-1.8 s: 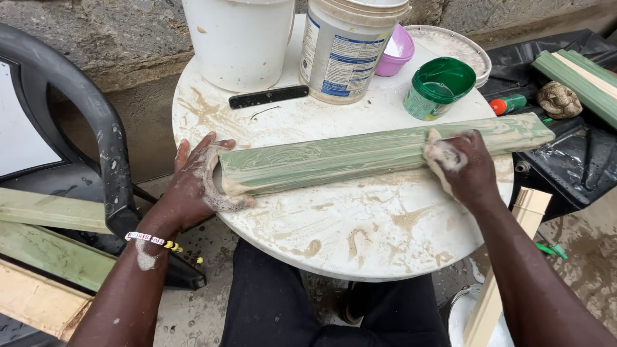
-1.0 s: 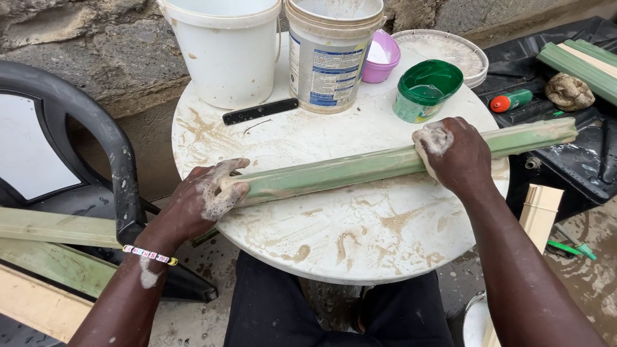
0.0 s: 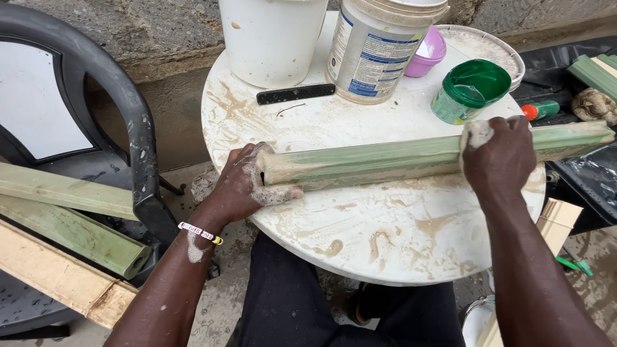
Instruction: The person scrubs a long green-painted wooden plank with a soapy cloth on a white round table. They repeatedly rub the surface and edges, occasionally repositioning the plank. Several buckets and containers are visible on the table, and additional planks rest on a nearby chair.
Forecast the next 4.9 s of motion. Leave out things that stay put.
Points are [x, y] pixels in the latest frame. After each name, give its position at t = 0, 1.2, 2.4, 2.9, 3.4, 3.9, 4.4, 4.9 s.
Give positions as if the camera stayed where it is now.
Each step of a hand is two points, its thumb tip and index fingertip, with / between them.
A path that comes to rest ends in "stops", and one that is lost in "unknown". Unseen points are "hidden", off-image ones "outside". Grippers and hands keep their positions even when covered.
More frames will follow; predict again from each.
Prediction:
long green plank: [424, 158] [382, 162] [364, 160] [374, 162] [375, 162] [368, 161] [385, 145] [405, 166]
soapy cloth: [472, 138] [385, 145] [521, 125] [568, 118] [571, 135] [538, 123] [527, 120] [541, 138]
left hand: [302, 193]/[279, 164] [254, 201]/[250, 169] [226, 167]/[240, 173] [237, 195]/[236, 156] [241, 185]/[241, 157] [236, 190]/[234, 147] [260, 181]/[251, 144] [266, 171]/[258, 146]
right hand: [471, 135]/[491, 128] [385, 148]/[397, 130] [521, 127]/[527, 123] [580, 115]/[589, 108] [579, 125]/[598, 114] [535, 111]/[543, 118] [517, 115]/[526, 112] [545, 123]/[567, 118]

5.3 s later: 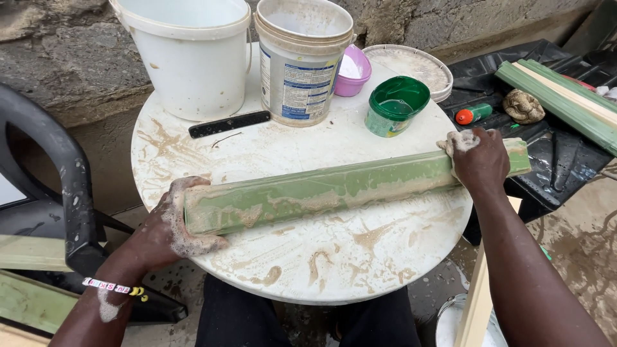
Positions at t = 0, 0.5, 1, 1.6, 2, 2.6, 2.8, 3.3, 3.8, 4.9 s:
long green plank: [357, 185] [368, 183] [351, 178] [358, 180] [353, 181] [365, 178] [356, 183] [370, 176] [369, 185] [341, 190]
soapy cloth: [453, 148] [218, 202] [392, 160] [204, 194] [198, 210] [224, 233] [229, 241] [201, 185] [267, 198] [405, 172]
left hand: [222, 246]/[204, 183] [235, 243]/[219, 189] [229, 239]/[219, 194] [227, 238]/[222, 201] [225, 233]/[223, 185] [222, 232]/[224, 201] [221, 232]/[227, 198] [216, 231]/[229, 190] [235, 246]/[226, 182] [209, 258]/[208, 195]
right hand: [450, 134]/[469, 131] [242, 197]/[242, 183] [389, 166]/[408, 157] [206, 189]/[212, 181] [198, 200]/[204, 195] [216, 234]/[228, 219] [223, 245]/[229, 234] [209, 189]/[211, 172] [283, 178]/[282, 172] [398, 174]/[405, 164]

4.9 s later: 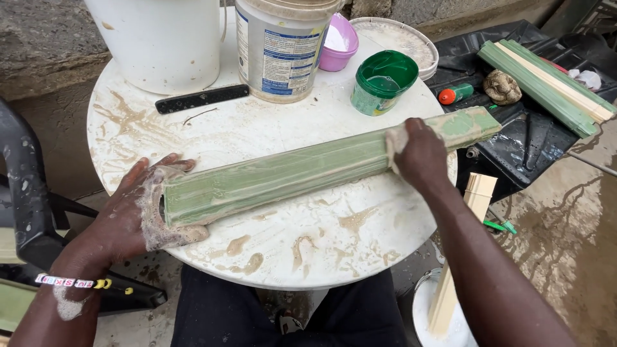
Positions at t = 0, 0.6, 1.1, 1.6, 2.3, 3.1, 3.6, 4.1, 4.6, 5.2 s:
long green plank: [333, 164] [328, 160] [319, 168] [306, 168] [328, 157] [329, 157] [344, 151] [331, 160] [339, 154] [351, 157]
soapy cloth: [394, 146] [270, 166] [359, 142] [451, 110] [361, 134] [346, 134] [164, 168] [351, 127] [372, 137] [238, 184]
left hand: [198, 235]/[192, 170] [188, 234]/[184, 170] [189, 240]/[180, 173] [175, 239]/[168, 179] [197, 229]/[187, 163] [207, 223]/[196, 160] [209, 219]/[201, 179] [206, 225]/[194, 168] [209, 224]/[200, 166] [202, 231]/[204, 173]
right hand: [387, 147]/[394, 137] [271, 159]/[279, 155] [356, 140]/[370, 134] [453, 104]/[459, 101] [346, 123]/[364, 134] [335, 123]/[351, 131] [186, 157]/[184, 151] [355, 129]/[361, 116] [366, 146]/[374, 132] [258, 186]/[254, 171]

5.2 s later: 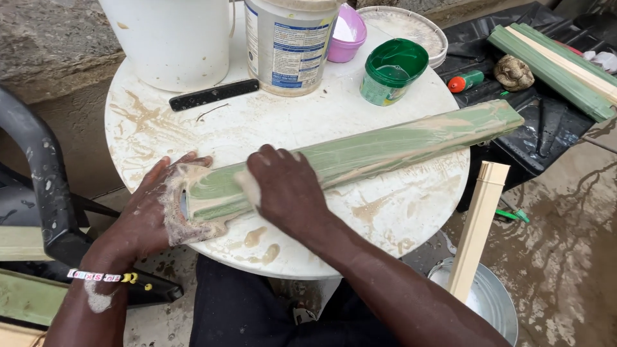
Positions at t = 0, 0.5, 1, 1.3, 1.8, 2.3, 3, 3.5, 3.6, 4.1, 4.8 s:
long green plank: [359, 154] [328, 162] [290, 174] [282, 173] [275, 173] [282, 188] [245, 160] [212, 144] [214, 148] [216, 144] [220, 142]
soapy cloth: [248, 183] [369, 138] [318, 163] [476, 127] [455, 127] [449, 136] [413, 120] [399, 135] [386, 118] [400, 141] [375, 108]
left hand: [214, 229]/[214, 172] [174, 236]/[169, 172] [264, 199]/[238, 146] [277, 199]/[254, 152] [284, 207]/[255, 160] [282, 206]/[259, 158] [248, 194]/[224, 138] [343, 146]/[347, 122] [346, 144]/[351, 120] [353, 140]/[355, 119] [353, 140]/[355, 120]
right hand: [268, 185]/[263, 170] [373, 136]/[386, 130] [319, 153]/[332, 157] [473, 126]/[475, 116] [473, 139]/[480, 117] [466, 132]/[462, 116] [411, 115]/[420, 115] [405, 140]/[400, 123] [396, 125]/[391, 109] [413, 138]/[406, 128] [390, 116]/[383, 109]

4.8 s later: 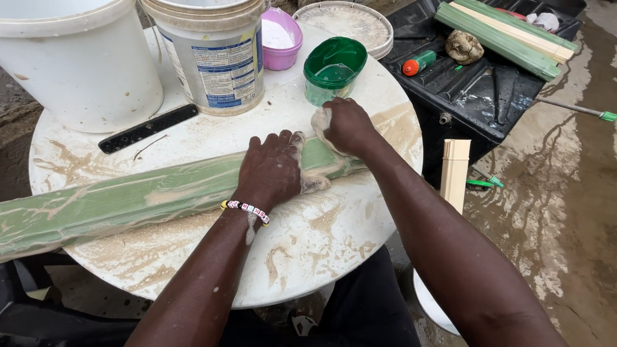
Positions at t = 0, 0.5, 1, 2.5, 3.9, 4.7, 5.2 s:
long green plank: [154, 196] [162, 188] [162, 194] [164, 213] [164, 212] [160, 212] [158, 213]
soapy cloth: [322, 123] [358, 127] [367, 147] [362, 117] [376, 118] [291, 154] [359, 140]
left hand: [297, 167]/[299, 143] [293, 168]/[299, 143] [301, 167]/[303, 140] [296, 170]/[295, 152] [259, 177]/[267, 156] [282, 178]/[268, 177] [258, 177]/[268, 162]
right hand: [338, 130]/[330, 123] [355, 134]/[356, 123] [365, 146]/[363, 130] [365, 119]/[368, 115] [369, 127]/[379, 117] [293, 151]/[300, 147] [371, 125]/[377, 120]

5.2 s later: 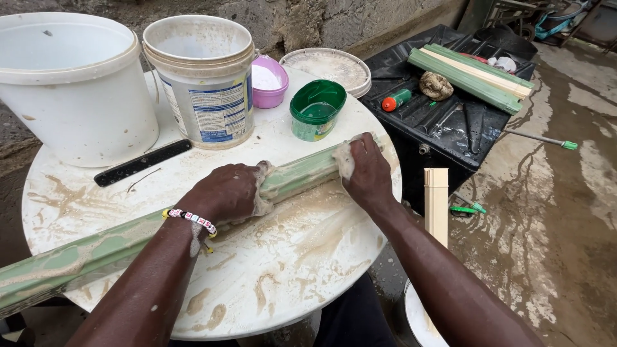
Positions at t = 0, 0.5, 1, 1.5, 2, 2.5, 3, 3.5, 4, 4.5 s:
long green plank: [154, 233] [144, 231] [145, 226] [153, 236] [139, 232] [148, 233] [139, 239] [131, 230] [135, 237] [139, 237]
soapy cloth: [344, 161] [343, 147] [365, 125] [289, 172] [310, 154] [319, 170] [347, 143] [339, 149] [340, 148] [350, 128]
left hand: [251, 196]/[260, 182] [251, 193]/[254, 187] [254, 196]/[251, 190] [251, 192]/[246, 190] [247, 192]/[244, 194] stops
right hand: [354, 146]/[359, 142] [350, 146]/[357, 141] [363, 137]/[370, 130] [300, 158]/[303, 147] [321, 162]/[326, 143] [321, 163]/[332, 157] [345, 142]/[347, 128] [343, 158]/[352, 143] [339, 149]/[349, 133] [348, 135]/[353, 125]

